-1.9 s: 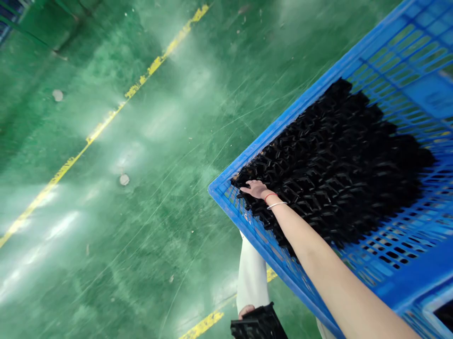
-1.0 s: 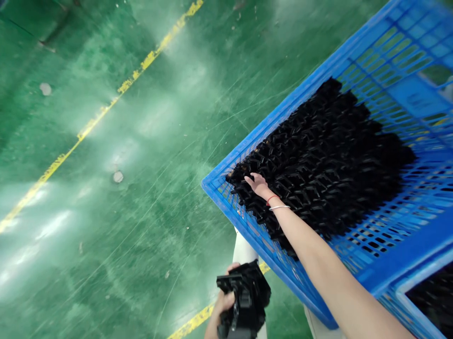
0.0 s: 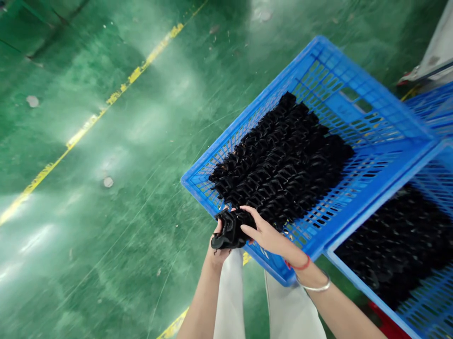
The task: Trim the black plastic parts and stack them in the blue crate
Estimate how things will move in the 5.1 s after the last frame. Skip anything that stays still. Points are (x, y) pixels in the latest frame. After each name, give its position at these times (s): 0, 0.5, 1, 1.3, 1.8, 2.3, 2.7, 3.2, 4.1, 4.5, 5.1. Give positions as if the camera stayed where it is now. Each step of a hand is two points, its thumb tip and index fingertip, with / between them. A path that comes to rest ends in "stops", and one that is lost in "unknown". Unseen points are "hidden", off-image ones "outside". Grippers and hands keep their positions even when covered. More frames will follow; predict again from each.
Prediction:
stack of black plastic parts: (233, 229) (243, 236) (243, 232) (241, 230) (236, 231) (237, 230) (237, 229) (238, 227) (244, 184) (234, 168) (220, 170)
left hand: (222, 218)/(226, 206) (232, 227)/(235, 215) (230, 222)/(232, 211) (230, 220)/(231, 210) (220, 220)/(224, 212) (221, 220)/(225, 213) (224, 220)/(228, 213) (232, 218)/(232, 211) (227, 181)/(229, 177) (231, 182)/(225, 175) (232, 185)/(229, 179)
right hand: (242, 226)/(239, 208) (251, 231)/(247, 212) (250, 234)/(251, 214) (250, 223)/(251, 219) (250, 226)/(246, 217) (253, 220)/(248, 211) (252, 220)/(247, 206) (239, 229)/(246, 205) (243, 182)/(249, 174) (229, 167)/(236, 156) (220, 171)/(221, 161)

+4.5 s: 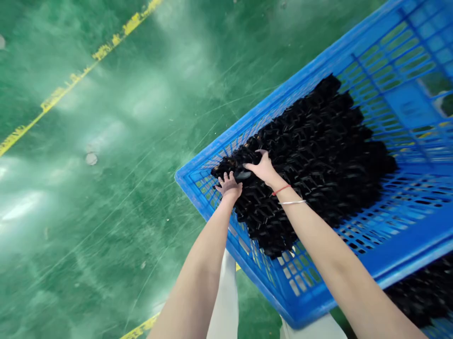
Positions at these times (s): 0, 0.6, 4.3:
stack of black plastic parts: (247, 167) (227, 166) (233, 166)
left hand: (240, 183)/(233, 172) (241, 187)/(237, 179) (240, 194)/(238, 184)
right hand: (241, 165)/(252, 151) (228, 167)/(231, 154) (216, 184)/(217, 179)

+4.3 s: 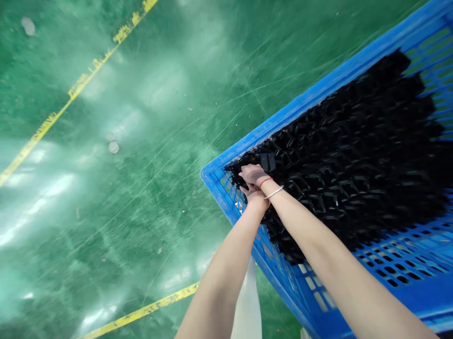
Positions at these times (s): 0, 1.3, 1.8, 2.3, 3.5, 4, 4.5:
left hand: (267, 195)/(264, 183) (240, 176)/(245, 168) (240, 176)/(244, 168) (244, 169)/(249, 160) (243, 176)/(247, 162) (280, 267)/(300, 253) (247, 330)/(260, 313)
right hand: (238, 181)/(240, 176) (268, 163)/(273, 150) (246, 165)/(248, 160) (242, 171)/(243, 161) (252, 182)/(262, 171) (255, 189)/(262, 177) (257, 189)/(260, 183)

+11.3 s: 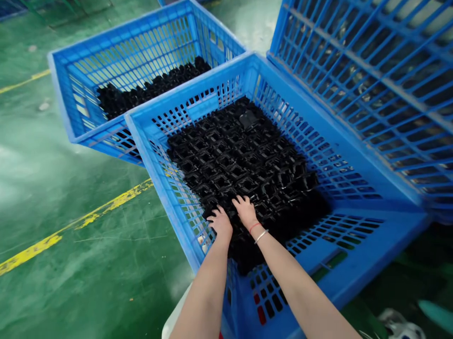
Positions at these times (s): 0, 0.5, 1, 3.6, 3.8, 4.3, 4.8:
bunch of black plastic parts: hidden (234, 214) (243, 225) hidden hidden hidden hidden
black plastic part: hidden hidden hidden hidden hidden (198, 265) (202, 232)
right hand: (241, 210)/(231, 201) (246, 215)/(235, 206) (250, 242)/(250, 231) unknown

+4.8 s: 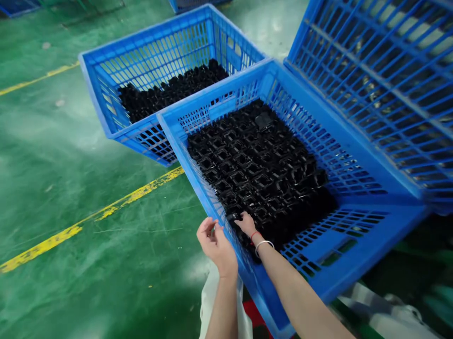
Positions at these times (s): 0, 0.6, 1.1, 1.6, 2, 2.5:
black plastic part: (234, 218) (240, 222) (281, 239) (279, 225) (274, 213) (275, 211)
left hand: (216, 224)/(210, 220) (220, 220)/(214, 217) (287, 240)/(275, 221) (281, 232)/(281, 236) stops
right hand: (235, 217)/(238, 214) (239, 217)/(239, 217) (288, 227)/(284, 226) (279, 194)/(288, 182) (275, 190)/(277, 173) (273, 188)/(276, 176)

